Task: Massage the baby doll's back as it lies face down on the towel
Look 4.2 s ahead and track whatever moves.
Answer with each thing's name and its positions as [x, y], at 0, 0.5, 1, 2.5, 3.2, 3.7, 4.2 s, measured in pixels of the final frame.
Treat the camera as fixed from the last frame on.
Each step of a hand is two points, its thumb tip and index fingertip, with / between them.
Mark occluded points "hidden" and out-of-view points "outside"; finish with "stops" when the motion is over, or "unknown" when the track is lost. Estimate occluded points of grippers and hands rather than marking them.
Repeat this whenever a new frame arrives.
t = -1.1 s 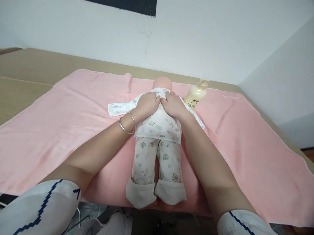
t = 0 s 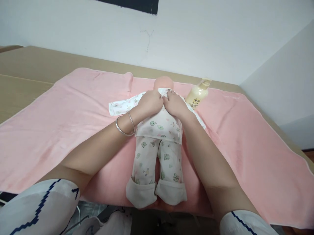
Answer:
left hand: [158, 99]/[159, 105] [158, 94]/[158, 97] [158, 94]/[158, 98] [158, 95]/[160, 97] [161, 96]/[164, 96] unknown
right hand: [164, 95]/[166, 94] [165, 97]/[163, 102] [165, 95]/[164, 92] [166, 95]/[162, 88] [166, 96]/[158, 93] [202, 76]/[209, 62] [200, 76]/[194, 80]

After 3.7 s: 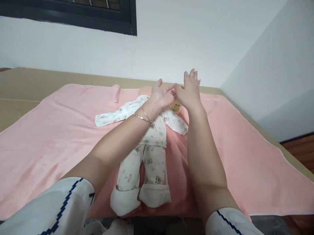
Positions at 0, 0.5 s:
right hand: [176, 84]/[182, 72] [175, 84]/[172, 87]

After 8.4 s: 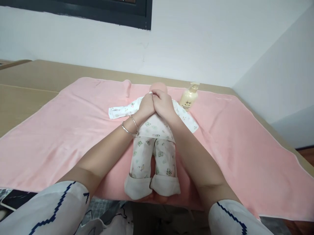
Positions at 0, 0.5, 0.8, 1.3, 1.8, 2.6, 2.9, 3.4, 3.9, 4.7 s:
left hand: [157, 96]/[159, 96] [153, 100]/[156, 96] [152, 101]/[153, 96] [149, 100]/[153, 97] [149, 101]/[153, 97] [153, 101]/[152, 104] [152, 103]/[154, 107] [154, 103]/[154, 107] [153, 100]/[154, 101] [153, 102]/[155, 103]
right hand: [155, 95]/[149, 91] [157, 99]/[151, 95] [157, 100]/[155, 94] [156, 102]/[156, 95] [153, 106]/[150, 98] [157, 104]/[159, 103] [157, 102]/[161, 99] [159, 101]/[160, 102] [158, 104]/[161, 109] [158, 102]/[161, 104]

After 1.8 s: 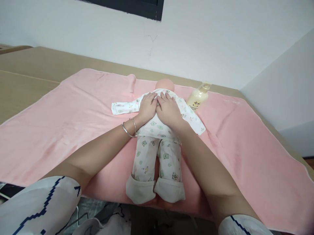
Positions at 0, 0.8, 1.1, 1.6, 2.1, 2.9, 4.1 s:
left hand: [154, 98]/[159, 95] [159, 99]/[157, 102] [159, 101]/[159, 105] [160, 101]/[159, 105] [160, 97]/[160, 99] [159, 99]/[161, 101] [156, 93]/[160, 96]
right hand: [158, 105]/[156, 96] [163, 102]/[165, 101] [164, 100]/[167, 98] [165, 100]/[166, 100] [165, 102]/[167, 108] [165, 101]/[167, 103] [162, 101]/[161, 94]

